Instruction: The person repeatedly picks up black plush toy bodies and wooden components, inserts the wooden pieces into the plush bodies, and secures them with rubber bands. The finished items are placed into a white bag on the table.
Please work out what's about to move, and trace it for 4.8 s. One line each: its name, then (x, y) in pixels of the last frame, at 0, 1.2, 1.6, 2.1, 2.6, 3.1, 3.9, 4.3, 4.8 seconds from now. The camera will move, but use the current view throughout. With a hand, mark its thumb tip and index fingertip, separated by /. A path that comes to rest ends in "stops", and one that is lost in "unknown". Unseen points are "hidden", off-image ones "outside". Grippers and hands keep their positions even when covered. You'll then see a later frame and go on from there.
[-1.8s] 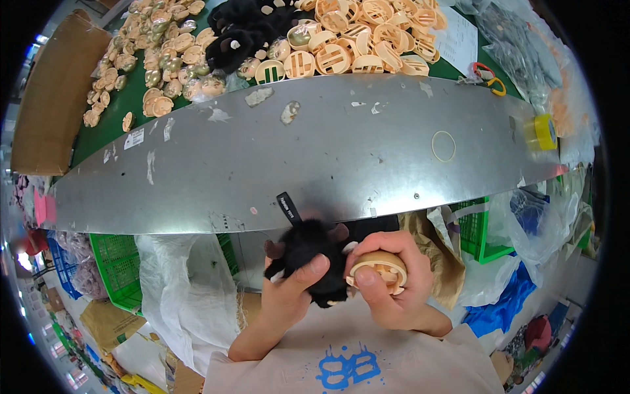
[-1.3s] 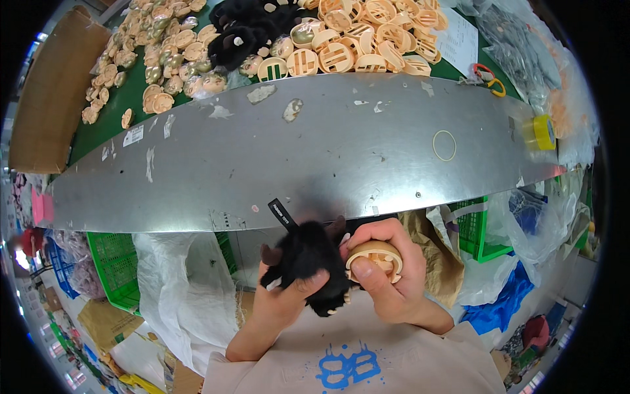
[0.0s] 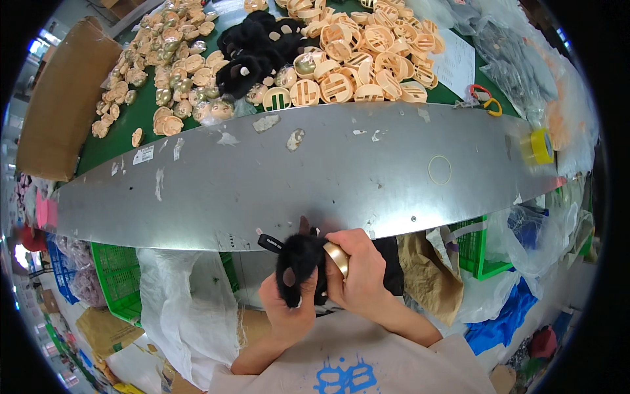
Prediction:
black plush toy: (300, 264) (332, 277) (325, 272) (321, 269) (322, 269) (339, 279) (337, 286) (349, 294) (373, 310)
gold-domed doll face piece: (337, 260) (364, 263) (357, 260) (354, 274) (355, 270) (369, 283) (360, 297) (348, 313) hidden
left hand: (315, 274)/(304, 266) (325, 279)/(334, 262) (337, 291)/(334, 273) (324, 277)/(325, 257) (332, 279)/(320, 269) (353, 294)/(336, 275) (338, 303)/(340, 278) (335, 296)/(340, 272) (346, 315)/(349, 293)
right hand: (325, 256)/(333, 237) (343, 277)/(347, 244) (357, 268)/(345, 240) (339, 285)/(351, 249) (338, 273)/(350, 243) (348, 290)/(361, 244) (373, 313)/(342, 270) (354, 328)/(362, 300) (366, 325)/(380, 310)

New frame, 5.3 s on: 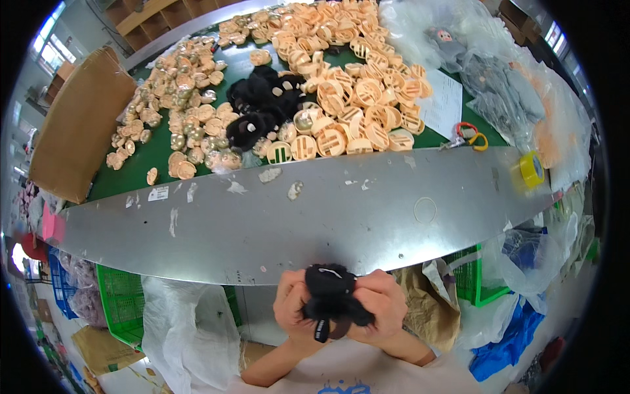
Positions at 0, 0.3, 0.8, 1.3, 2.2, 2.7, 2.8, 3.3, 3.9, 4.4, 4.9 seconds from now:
black plush toy: (333, 295) (346, 288) (349, 291) (347, 307) (354, 322) (347, 322) (342, 315) (312, 290) (321, 313) (323, 333) (334, 314)
beige slotted round cap: (401, 141) (401, 141) (401, 141) (401, 141) (401, 141) (401, 141) (401, 141) (401, 141) (356, 284) (334, 313) (356, 314)
left hand: (343, 295)/(325, 290) (343, 296)/(332, 287) (330, 295)/(321, 293) (335, 308)/(324, 309) (338, 322)/(352, 309) (339, 331)/(345, 289) (339, 325)/(337, 278) (308, 293)/(297, 273) (313, 302)/(326, 275) (333, 325)/(341, 298) (354, 308)/(337, 292)
right hand: (336, 305)/(351, 292) (329, 312)/(361, 273) (339, 304)/(363, 238) (335, 320)/(334, 283) (361, 309)/(341, 333) (353, 312)/(328, 325) (354, 308)/(335, 314) (416, 169)/(423, 157) (372, 286)/(359, 243) (356, 323)/(332, 303) (351, 281)/(349, 296)

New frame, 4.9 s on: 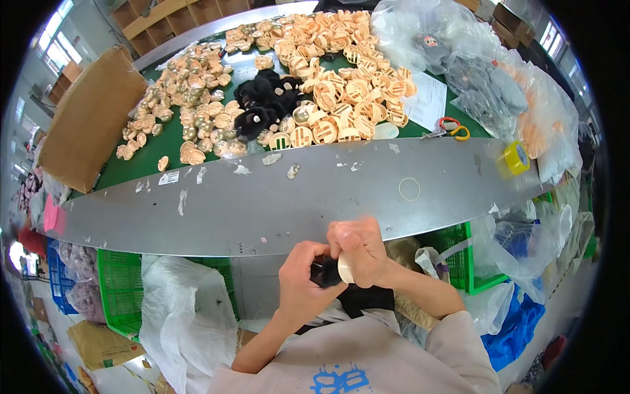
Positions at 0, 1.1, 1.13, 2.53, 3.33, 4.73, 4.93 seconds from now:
black plush toy: (328, 273) (391, 236) (389, 234) (224, 220) (205, 214) stops
beige slotted round cap: (346, 268) (404, 237) (402, 236) hidden hidden hidden hidden
black plush toy: (256, 121) (256, 121) (256, 121) (256, 121) (254, 114) (277, 229) (283, 238)
left hand: (347, 271)/(330, 253) (387, 242)/(373, 247) (386, 243)/(373, 246) (215, 221)/(205, 211) (253, 127)/(245, 113) (280, 225)/(272, 216) (276, 231)/(275, 218)
right hand: (340, 231)/(340, 254) (410, 227)/(405, 225) (415, 224)/(405, 216) (381, 214)/(381, 206) (391, 211)/(389, 213) (341, 137)/(343, 142) (353, 109)/(353, 105)

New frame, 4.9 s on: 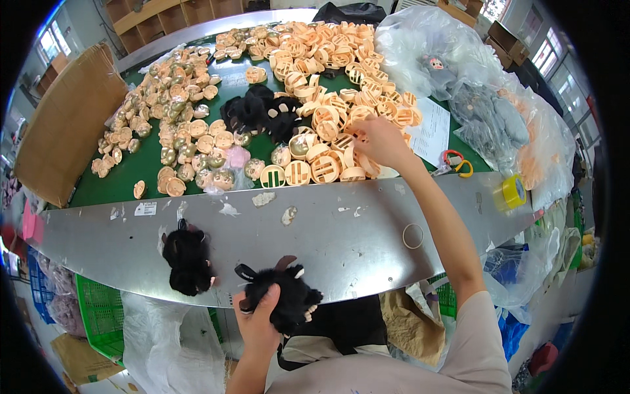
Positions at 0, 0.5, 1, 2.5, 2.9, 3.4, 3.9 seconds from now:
black plush toy: (281, 296) (282, 294) (283, 304) (311, 332) (309, 326) (310, 326) (305, 329)
gold-domed doll face piece: hidden hidden (378, 143) (359, 307) (335, 295) (342, 299) (354, 318)
left hand: (272, 289)/(269, 271) (274, 295)/(276, 276) (275, 299)/(274, 275) (284, 307)/(320, 293) (324, 330)/(311, 302) (315, 326)/(313, 297) (315, 329)/(308, 297)
right hand: (356, 140)/(357, 134) (338, 153)/(345, 126) (384, 136)/(379, 125) (349, 302)/(343, 289) (317, 294)/(323, 280) (322, 295)/(330, 281) (346, 315)/(339, 304)

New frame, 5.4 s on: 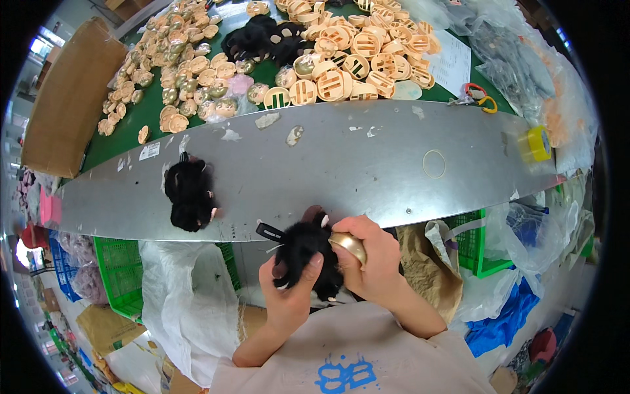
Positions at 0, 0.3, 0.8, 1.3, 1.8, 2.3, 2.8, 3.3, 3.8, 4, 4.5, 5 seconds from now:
black plush toy: (308, 256) (307, 241) (332, 252) (342, 251) (323, 244) (329, 249) (327, 242) (344, 260) (345, 259) (349, 259) (366, 282) (378, 260)
gold-domed doll face piece: (348, 248) (340, 229) (362, 238) (364, 231) (351, 249) (353, 248) (348, 238) (366, 269) (362, 270) (347, 276) hidden hidden
left hand: (315, 257)/(306, 250) (312, 242)/(312, 243) (322, 249)/(327, 244) (334, 261)/(345, 241) (331, 258)/(329, 238) (326, 252)/(328, 235) (341, 254)/(323, 242) (353, 278)/(342, 260) (347, 272)/(343, 253) (340, 262)/(341, 240) (350, 284)/(350, 265) (369, 256)/(356, 252)
right hand: (331, 244)/(338, 226) (325, 237)/(335, 205) (342, 244)/(346, 220) (348, 238)/(350, 212) (347, 253)/(340, 224) (343, 250)/(347, 224) (336, 241)/(345, 212) (384, 276)/(341, 239) (369, 288)/(345, 254) (344, 293)/(353, 249) (366, 296)/(390, 289) (371, 264)/(393, 253)

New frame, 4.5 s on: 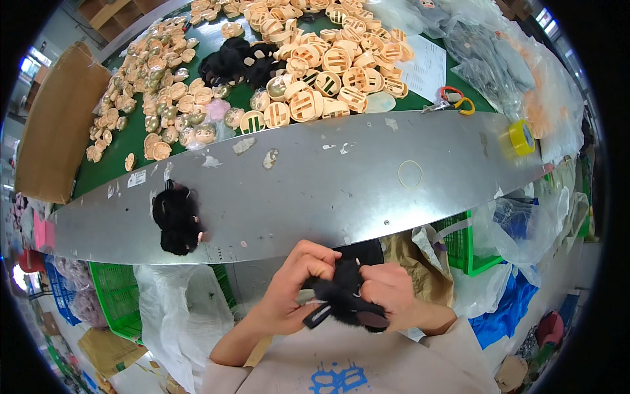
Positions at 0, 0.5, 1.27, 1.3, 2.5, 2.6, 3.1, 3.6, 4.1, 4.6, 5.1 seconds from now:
black plush toy: (345, 295) (354, 274) (314, 286) (315, 287) (310, 276) (314, 279) (324, 263) (295, 256) (287, 252) (291, 253) (277, 258)
left hand: (330, 297)/(328, 280) (345, 271)/(332, 268) (319, 273)/(296, 267) (319, 274)/(294, 267) (316, 273)/(297, 255) (315, 274)/(300, 258) (309, 301)/(295, 247) (293, 265)/(281, 246) (282, 261)/(274, 243) (286, 256)/(278, 244) (271, 262)/(262, 249)
right hand: (346, 309)/(368, 301) (348, 279)/(366, 267) (319, 317)/(339, 313) (321, 320)/(341, 316) (322, 281)/(321, 252) (323, 290)/(321, 255) (323, 281)/(320, 242) (336, 235)/(326, 199) (352, 99)/(360, 87) (355, 99)/(357, 89) (329, 87)/(342, 76)

